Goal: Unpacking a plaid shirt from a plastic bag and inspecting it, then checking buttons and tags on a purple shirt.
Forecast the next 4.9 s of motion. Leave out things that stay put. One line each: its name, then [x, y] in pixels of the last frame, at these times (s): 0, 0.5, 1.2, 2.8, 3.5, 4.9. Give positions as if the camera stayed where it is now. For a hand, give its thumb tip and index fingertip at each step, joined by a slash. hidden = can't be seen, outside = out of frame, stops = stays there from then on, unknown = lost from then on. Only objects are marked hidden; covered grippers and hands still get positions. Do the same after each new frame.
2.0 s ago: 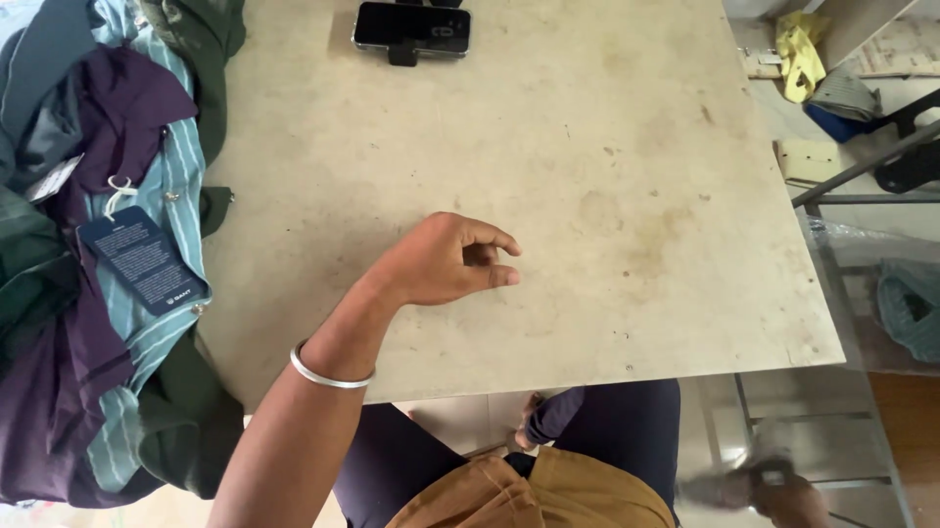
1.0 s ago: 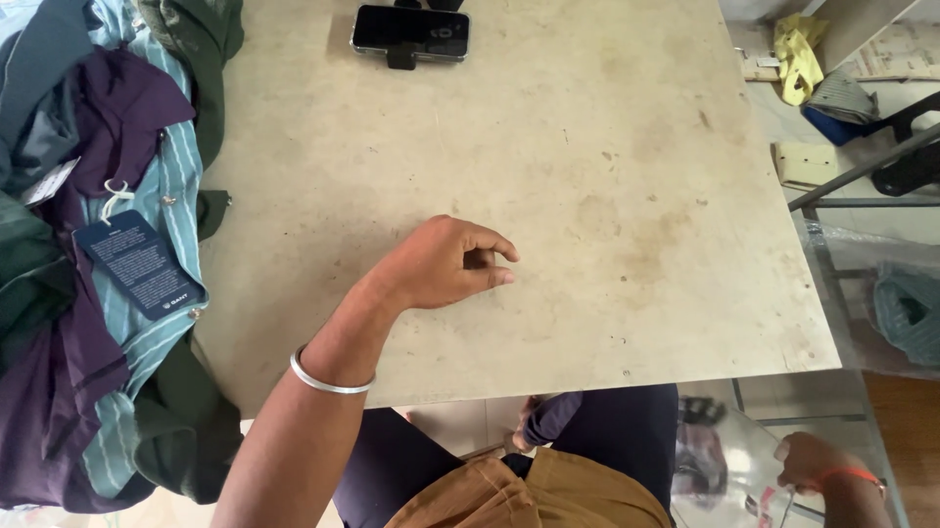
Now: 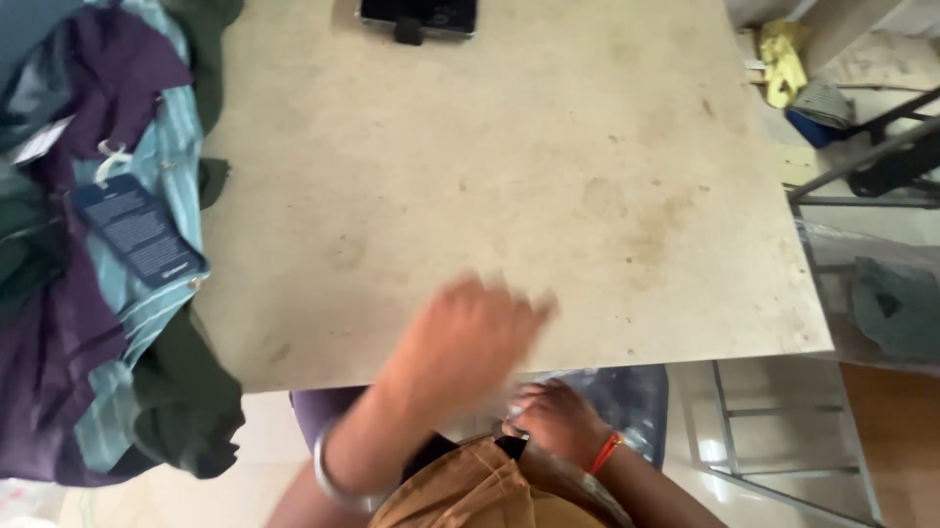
clear plastic bag: [602, 411] [415, 453] [359, 385] [367, 426] stops
purple shirt: [66, 271] [66, 271] [66, 271] [83, 454] [211, 280] [672, 317]
light blue striped shirt: [169, 198] [169, 198] [169, 198] [64, 227] [264, 160] [234, 287]
left hand: [506, 335]/[535, 313] [406, 454]/[401, 402] [304, 357]/[290, 357] [27, 367]/[21, 358] [232, 316]/[168, 233] [174, 304]/[136, 258]
right hand: [522, 424]/[526, 426] [436, 453]/[407, 455] [471, 431]/[465, 424] [519, 468]/[511, 453] [302, 357]/[300, 313] [887, 290]/[891, 265]

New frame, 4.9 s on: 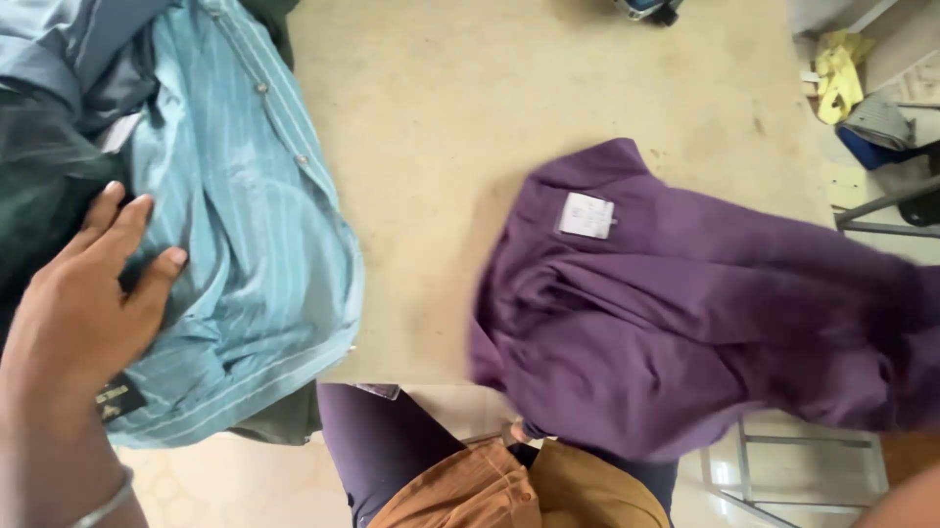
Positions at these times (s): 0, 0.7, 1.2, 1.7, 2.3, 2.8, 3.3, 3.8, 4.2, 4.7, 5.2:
purple shirt: [690, 308] [669, 297] [643, 315] [592, 423] [485, 452] [554, 478] [555, 500] [534, 226] [544, 256] [557, 250] [568, 265]
light blue striped shirt: [242, 242] [163, 162] [241, 153] stops
left hand: [177, 255]/[138, 204] [233, 253]/[214, 218] [570, 415]/[521, 335] [548, 474]/[499, 371] outside outside [187, 468]/[188, 432] outside [489, 101]/[445, 79] [512, 98]/[516, 83] [586, 135]/[592, 113]
right hand: [923, 297]/[933, 271] [702, 293]/[762, 214] [663, 319]/[671, 258] [666, 466]/[653, 418] outside/[559, 507] outside outside [717, 91]/[759, 53] [673, 119]/[693, 101] [757, 110]/[734, 72] [679, 97]/[706, 71]

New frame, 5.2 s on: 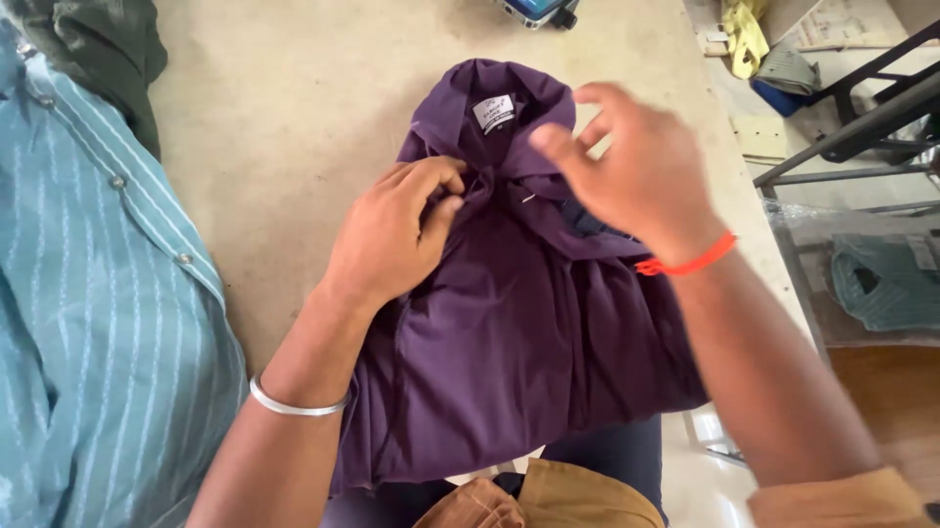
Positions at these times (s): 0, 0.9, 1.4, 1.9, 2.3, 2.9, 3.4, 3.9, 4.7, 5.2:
purple shirt: [507, 301] [476, 307] [485, 302] [480, 299] [485, 296] [477, 285] [479, 288] [497, 289] [499, 303] [487, 304]
left hand: [455, 211]/[455, 187] [441, 233]/[440, 210] [462, 231]/[458, 216] [452, 218]/[463, 202] [482, 202]/[477, 180] [474, 190]/[473, 171] [456, 177]/[459, 168] [449, 177]/[461, 161] [449, 185]/[466, 155] [450, 189]/[476, 145]
right hand: [549, 146]/[575, 107] [482, 196]/[477, 101] [519, 247]/[491, 127] [500, 228]/[513, 153] [507, 220]/[507, 148] [492, 235]/[494, 166] [529, 297]/[519, 242] [552, 432]/[528, 385] [455, 454]/[448, 421] [452, 227]/[491, 227]

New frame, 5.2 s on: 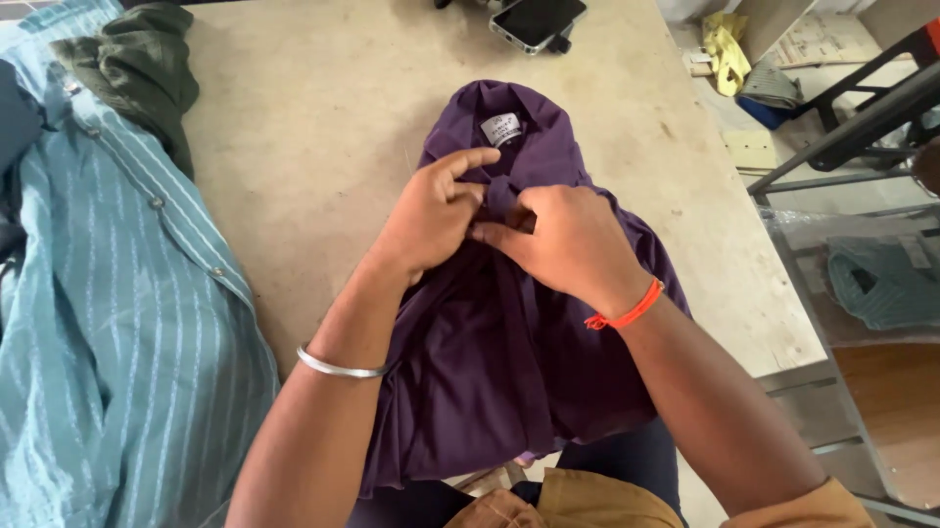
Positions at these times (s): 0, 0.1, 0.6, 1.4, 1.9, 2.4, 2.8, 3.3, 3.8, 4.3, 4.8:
left hand: [476, 201]/[497, 160] [472, 209]/[495, 156] [477, 218]/[483, 149] [499, 226]/[479, 222] [477, 226]/[469, 218] [493, 232]/[491, 223] [483, 231]/[486, 219] [487, 226]/[478, 227] [482, 225]/[479, 229] stops
right hand: [482, 236]/[518, 235] [485, 237]/[513, 232] [518, 225]/[529, 221] [512, 216]/[529, 231] [515, 233]/[529, 232] [508, 226]/[520, 215] [510, 225]/[516, 217] [515, 226]/[517, 221] [517, 225]/[514, 226] [528, 226]/[505, 224] [500, 239]/[500, 225]

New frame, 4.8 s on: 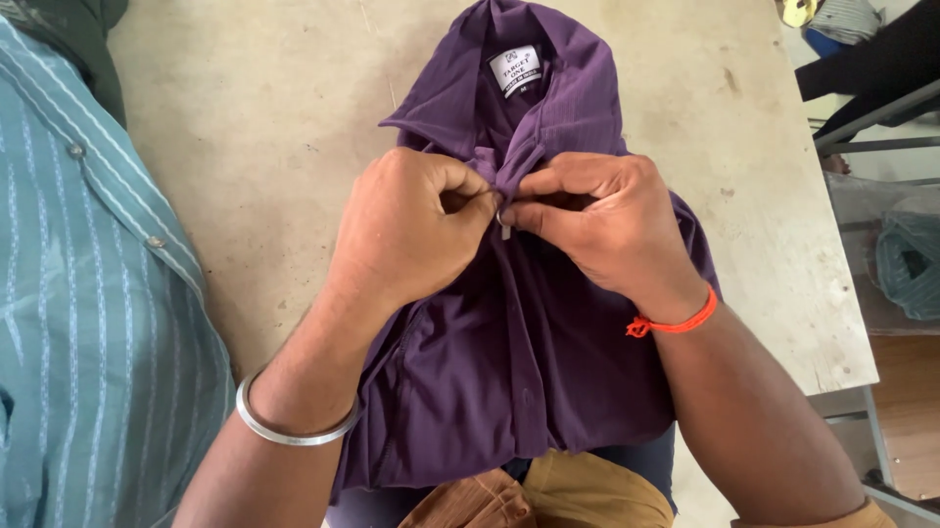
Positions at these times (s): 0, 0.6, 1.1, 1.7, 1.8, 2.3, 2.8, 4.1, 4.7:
purple shirt: [510, 293] [515, 294] [510, 289] [507, 286] [509, 288] [490, 264] [534, 250] [558, 253] [567, 254]
left hand: [486, 197]/[484, 204] [485, 196]/[491, 196] [485, 196]/[486, 200] [466, 176]/[474, 174] [439, 168]/[446, 165] [436, 141]/[434, 59] [373, 61]/[368, 2] [362, 37]/[363, 17] [364, 37]/[368, 14]
right hand: [510, 216]/[512, 199] [508, 210]/[507, 186] [505, 208]/[509, 189] [557, 152]/[550, 147] [582, 128]/[582, 120] [516, 116]/[532, 49] [557, 43]/[576, 13] [468, 503]/[455, 471] [611, 518]/[598, 485]

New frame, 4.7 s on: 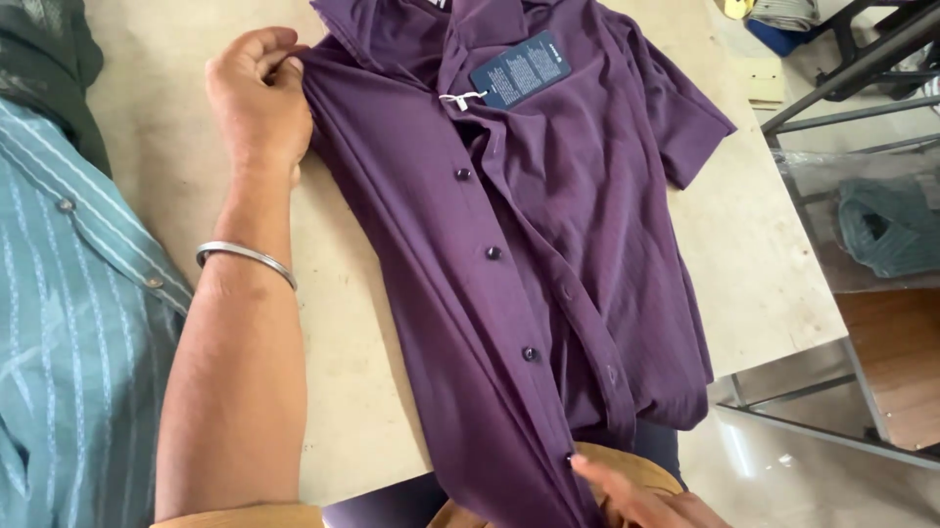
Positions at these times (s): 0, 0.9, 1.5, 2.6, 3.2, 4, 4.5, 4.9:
purple shirt: [529, 242] [529, 226] [490, 221] stops
left hand: [293, 61]/[294, 39] [421, 131]/[435, 84] [407, 114]/[405, 87] [422, 174]/[413, 160] [429, 165]/[424, 158] [435, 157]/[432, 146] stops
right hand: [617, 499]/[600, 468] [653, 479]/[644, 457] [488, 192]/[527, 198] [449, 175]/[465, 157] [464, 155]/[466, 152] [460, 156]/[460, 155] [459, 152]/[463, 152] [456, 159]/[455, 158]

